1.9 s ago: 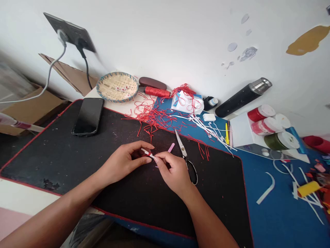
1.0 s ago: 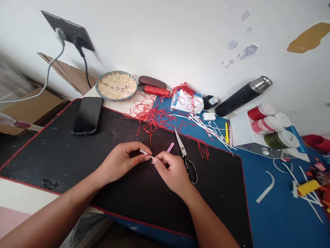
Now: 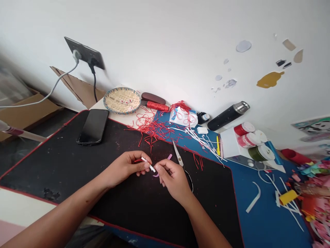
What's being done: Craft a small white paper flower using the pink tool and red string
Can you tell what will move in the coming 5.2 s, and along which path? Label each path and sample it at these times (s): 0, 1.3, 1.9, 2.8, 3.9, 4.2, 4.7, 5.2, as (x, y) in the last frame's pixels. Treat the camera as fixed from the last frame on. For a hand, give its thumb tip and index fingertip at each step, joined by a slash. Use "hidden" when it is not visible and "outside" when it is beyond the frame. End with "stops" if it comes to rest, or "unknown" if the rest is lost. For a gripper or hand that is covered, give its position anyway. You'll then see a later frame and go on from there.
folded white paper tied with red string: (148, 165) (146, 162) (148, 164) (150, 166) (143, 155) stops
pink curved tweezers: (167, 161) (164, 166) (166, 160) (168, 161) (162, 172) (168, 171) (162, 174) (160, 175)
left hand: (153, 164)/(151, 166) (150, 159)/(149, 164) (154, 163)/(152, 167) (154, 163)/(154, 169) (145, 153)/(147, 152) (145, 153)/(147, 150) (146, 154)/(148, 151) (147, 154)/(149, 152)
right hand: (157, 165)/(155, 172) (164, 170)/(161, 170) (160, 165)/(156, 163) (158, 161)/(156, 164) (155, 173)/(153, 170) (156, 168)/(152, 164) (148, 168)/(142, 163) (148, 169)/(141, 165)

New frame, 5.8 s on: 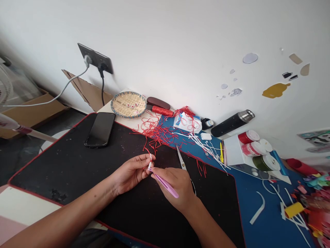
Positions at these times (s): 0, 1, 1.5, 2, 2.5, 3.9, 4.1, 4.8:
folded white paper tied with red string: (150, 163) (153, 168) (154, 168) (156, 171) (155, 168) (151, 166) stops
pink curved tweezers: (165, 184) (169, 168) (167, 165) (165, 166) (165, 164) (158, 176) (159, 176) (157, 192)
left hand: (153, 161)/(155, 158) (156, 164)/(157, 163) (158, 166)/(158, 166) (161, 169)/(160, 170) (158, 176)/(160, 167) (156, 174)/(157, 166) (155, 168)/(158, 164) (156, 167)/(156, 166)
right hand: (154, 176)/(146, 172) (155, 173)/(152, 178) (157, 170)/(157, 177) (158, 172)/(160, 180) (157, 169)/(159, 177) (157, 175)/(156, 177) (157, 176)/(155, 179) (152, 186)/(155, 194)

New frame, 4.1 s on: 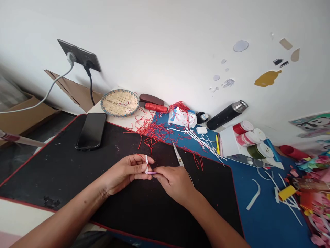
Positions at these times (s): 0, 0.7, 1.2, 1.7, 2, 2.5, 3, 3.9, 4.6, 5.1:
folded white paper tied with red string: (147, 165) (147, 166) (148, 168) (150, 170) (151, 168) (149, 168) (148, 167) (150, 174) stops
pink curved tweezers: (155, 173) (155, 189) (157, 198) (162, 199) (165, 194) (164, 191) (161, 185) (167, 172) (164, 166) (162, 165)
left hand: (150, 166)/(153, 162) (151, 165)/(151, 164) (153, 170)/(153, 167) (155, 172)/(156, 169) (154, 174)/(155, 170) (155, 174)/(157, 170) (155, 172)/(155, 167) (155, 174)/(156, 173) stops
right hand: (153, 174)/(152, 177) (149, 184)/(152, 191) (148, 187)/(152, 197) (152, 185)/(154, 196) (152, 181)/(156, 194) (152, 170)/(156, 190) (155, 181)/(154, 174) (156, 176)/(153, 182) (156, 172)/(158, 179) (156, 169)/(158, 178)

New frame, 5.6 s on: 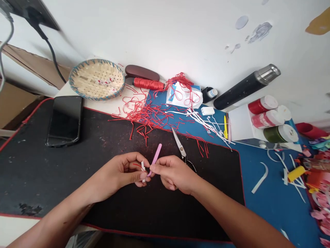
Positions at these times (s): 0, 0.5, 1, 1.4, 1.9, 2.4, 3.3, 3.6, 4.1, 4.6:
folded white paper tied with red string: (143, 171) (140, 169) (135, 175) (136, 182) (139, 183) (140, 174) (127, 159) (131, 161) (138, 165) (138, 167)
pink curved tweezers: (155, 159) (151, 163) (143, 188) (143, 203) (142, 215) (144, 199) (157, 174) (154, 172) hidden hidden
left hand: (150, 175)/(149, 171) (147, 172)/(144, 168) (141, 175)/(143, 169) (143, 180)/(145, 177) (148, 182)/(148, 180) (148, 181)/(146, 173) (134, 148)/(139, 148) (134, 148)/(137, 152) (139, 157)/(142, 163) (139, 158)/(149, 152)
right hand: (148, 166)/(152, 176) (155, 161)/(155, 167) (145, 176)/(139, 178) (145, 184)/(146, 194) (141, 190)/(147, 201) (143, 186)/(148, 192) (157, 166)/(159, 170) (162, 157)/(161, 156) (143, 165)/(142, 166) (141, 165)/(142, 168)

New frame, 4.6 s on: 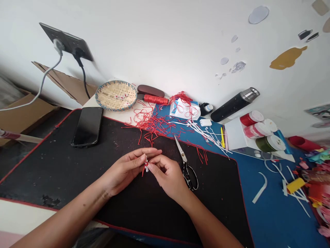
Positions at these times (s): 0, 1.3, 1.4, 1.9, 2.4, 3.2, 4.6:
folded white paper tied with red string: (146, 165) (153, 163) (153, 164) (153, 163) (153, 163) (153, 164) (156, 165)
left hand: (149, 155)/(156, 152) (153, 164)/(151, 167) (153, 165)/(151, 167) (153, 164)/(151, 167) (153, 167)/(151, 168) (153, 165)/(150, 169) (154, 163)/(150, 168)
right hand: (149, 164)/(149, 167) (154, 164)/(153, 168) (154, 164)/(153, 169) (155, 164)/(154, 169) (155, 164)/(153, 168) (153, 167)/(154, 163) (166, 158)/(162, 166)

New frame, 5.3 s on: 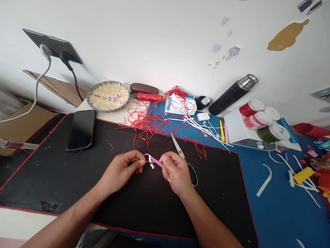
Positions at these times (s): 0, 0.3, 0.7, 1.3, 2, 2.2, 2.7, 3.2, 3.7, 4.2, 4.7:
folded white paper tied with red string: (151, 162) (151, 163) (143, 161) (142, 162) (145, 166) (147, 166) (148, 167) (149, 169) (149, 165) (149, 164) (150, 162)
left hand: (147, 160)/(144, 167) (149, 160)/(150, 166) (145, 154)/(148, 160) (146, 156)/(147, 159) (147, 158)/(151, 162) (148, 165)/(150, 167) (149, 165)/(147, 168) (151, 168)/(148, 171) (150, 165)/(148, 167) (148, 164)/(147, 166) (145, 167)/(151, 167)
right hand: (163, 155)/(161, 163) (162, 156)/(159, 164) (154, 163)/(151, 172) (153, 162)/(152, 162) (152, 163)/(151, 169) (152, 164)/(152, 168) (150, 165)/(149, 168) (152, 163)/(152, 169) (152, 160)/(152, 167) (151, 161)/(153, 168) (152, 158)/(155, 167)

